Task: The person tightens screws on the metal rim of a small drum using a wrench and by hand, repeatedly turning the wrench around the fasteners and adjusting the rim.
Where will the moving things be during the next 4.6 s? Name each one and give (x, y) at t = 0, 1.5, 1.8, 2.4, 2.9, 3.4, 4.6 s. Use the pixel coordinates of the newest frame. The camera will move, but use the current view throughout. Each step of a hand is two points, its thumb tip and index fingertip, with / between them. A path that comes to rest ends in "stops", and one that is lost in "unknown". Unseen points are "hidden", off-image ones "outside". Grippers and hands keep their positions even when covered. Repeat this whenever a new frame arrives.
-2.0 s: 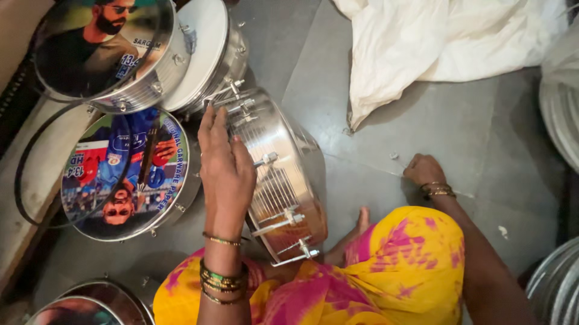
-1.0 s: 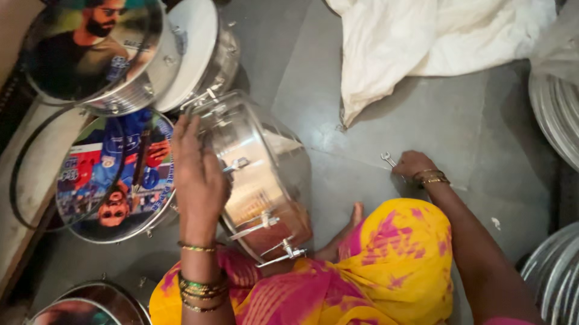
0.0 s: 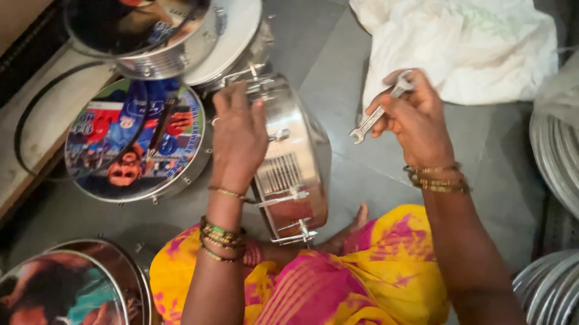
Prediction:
small shiny steel drum with tension hooks: (288, 161) (266, 162) (270, 165) (268, 160) (265, 163) (266, 163) (263, 158)
small steel open-ended wrench: (381, 109) (285, 143) (278, 102) (285, 117) (284, 137) (276, 101) (277, 143)
left hand: (259, 105)/(244, 85) (242, 125)/(223, 89) stops
right hand: (385, 97)/(387, 84) (281, 130)/(277, 120) (261, 77)/(259, 65) (283, 105)/(285, 79) (282, 132)/(280, 128) (262, 81)/(257, 70) (280, 138)/(268, 135)

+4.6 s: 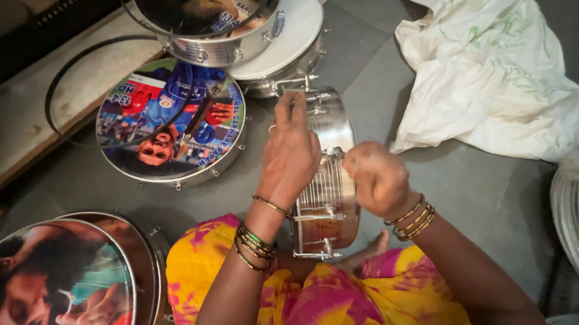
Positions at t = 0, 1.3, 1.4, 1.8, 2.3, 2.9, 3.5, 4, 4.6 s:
small steel open-ended wrench: (351, 159) (343, 116) (346, 114) (350, 175) (362, 112) (344, 120) (349, 173) (341, 115) (346, 119)
right hand: (357, 155)/(349, 151) (338, 91)/(332, 80) (346, 88)/(341, 74) (339, 178)/(339, 175) (367, 93)/(368, 69) (347, 99)/(345, 81) (336, 173)/(337, 174) (336, 89)/(332, 76) (343, 101)/(341, 84)

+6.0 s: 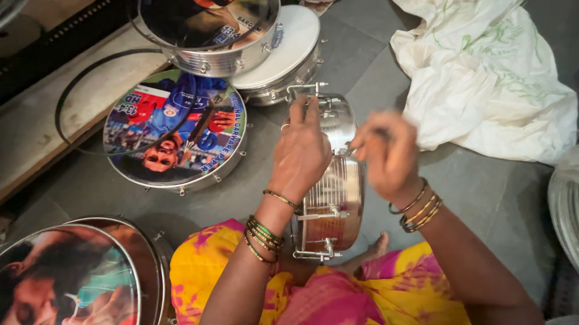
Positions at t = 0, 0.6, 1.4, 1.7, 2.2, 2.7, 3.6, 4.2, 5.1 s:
small shiny steel drum with tension hooks: (330, 175) (333, 175) (334, 173) (332, 176) (331, 171) (330, 175) (332, 190) (349, 203) (344, 194)
small steel open-ended wrench: (364, 143) (347, 117) (349, 118) (377, 119) (351, 125) (369, 140) (354, 139) (398, 183) (377, 161)
left hand: (317, 136)/(312, 99) (323, 134)/(315, 99) (323, 135)/(316, 97) (320, 134)/(315, 96) (319, 134)/(314, 96) (319, 135)/(300, 95) (317, 152)/(293, 107) (333, 197)/(310, 156) (325, 195)/(304, 148)
right hand: (373, 132)/(374, 118) (337, 100)/(332, 91) (345, 100)/(341, 90) (380, 107)/(384, 86) (349, 103)/(348, 87) (373, 131)/(376, 114) (349, 121)/(345, 110) (383, 164)/(382, 149) (376, 156)/(379, 141)

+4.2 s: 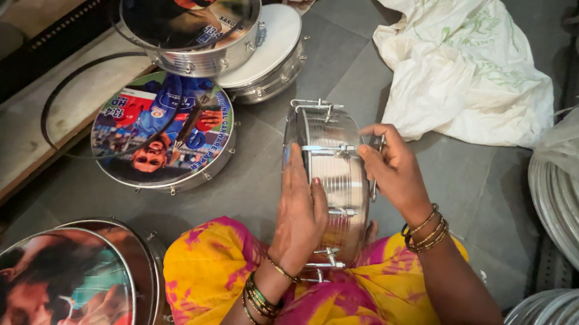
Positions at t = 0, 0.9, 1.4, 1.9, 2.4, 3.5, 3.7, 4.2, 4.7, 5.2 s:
small steel open-ended wrench: (377, 167) (353, 145) (372, 105) (352, 120) (359, 149) (356, 120) (362, 109) (367, 147) (383, 126) (348, 119)
left hand: (316, 183)/(291, 145) (307, 181)/(285, 137) (313, 183)/(292, 141) (311, 183)/(293, 143) (311, 182)/(291, 142) (316, 185)/(294, 144) (324, 188)/(304, 144) (317, 184)/(297, 141) (310, 182)/(288, 140) (311, 182)/(292, 141)
right hand: (362, 149)/(361, 136) (353, 140)/(354, 126) (376, 87)/(378, 66) (347, 101)/(344, 87) (362, 150)/(360, 143) (354, 104)/(351, 87) (360, 86)/(356, 75) (367, 139)/(363, 135) (387, 117)/(399, 93) (342, 99)/(337, 87)

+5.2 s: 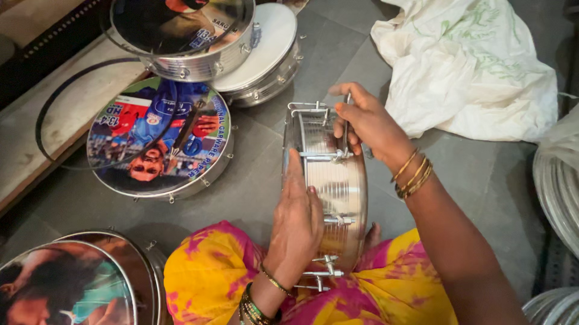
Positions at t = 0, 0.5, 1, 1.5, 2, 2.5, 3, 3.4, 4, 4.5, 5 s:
small steel open-ended wrench: (346, 125) (346, 149) (363, 114) (350, 124) (362, 145) (348, 123) (352, 142) (356, 121) (348, 124) (353, 149) (346, 121)
right hand: (340, 104)/(334, 91) (351, 146)/(348, 131) (358, 94)/(360, 65) (343, 105)/(340, 86) (365, 137)/(370, 114) (340, 101)/(335, 88) (348, 131)/(352, 111) (350, 102)/(347, 82) (340, 108)/(334, 91) (354, 145)/(351, 136) (334, 99)/(330, 82)

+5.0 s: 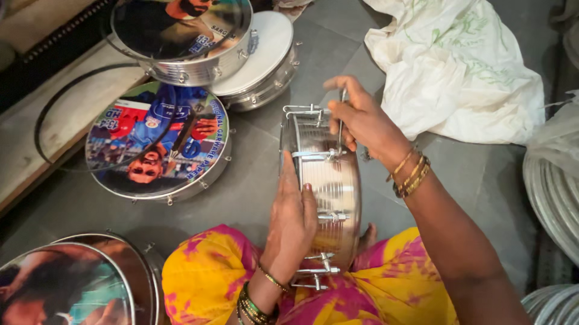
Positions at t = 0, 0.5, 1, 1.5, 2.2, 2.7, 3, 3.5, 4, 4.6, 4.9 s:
small steel open-ended wrench: (341, 121) (342, 147) (334, 122) (343, 149) (357, 136) (340, 124) (363, 120) (348, 126) (361, 133) (337, 116) (391, 102)
right hand: (330, 100)/(326, 85) (336, 145)/(341, 129) (323, 100)/(317, 88) (343, 142)/(345, 124) (359, 125)/(367, 97) (334, 106)/(329, 92) (362, 104)/(365, 77) (341, 110)/(339, 86) (361, 122)/(369, 93) (327, 100)/(323, 76) (402, 84)/(410, 58)

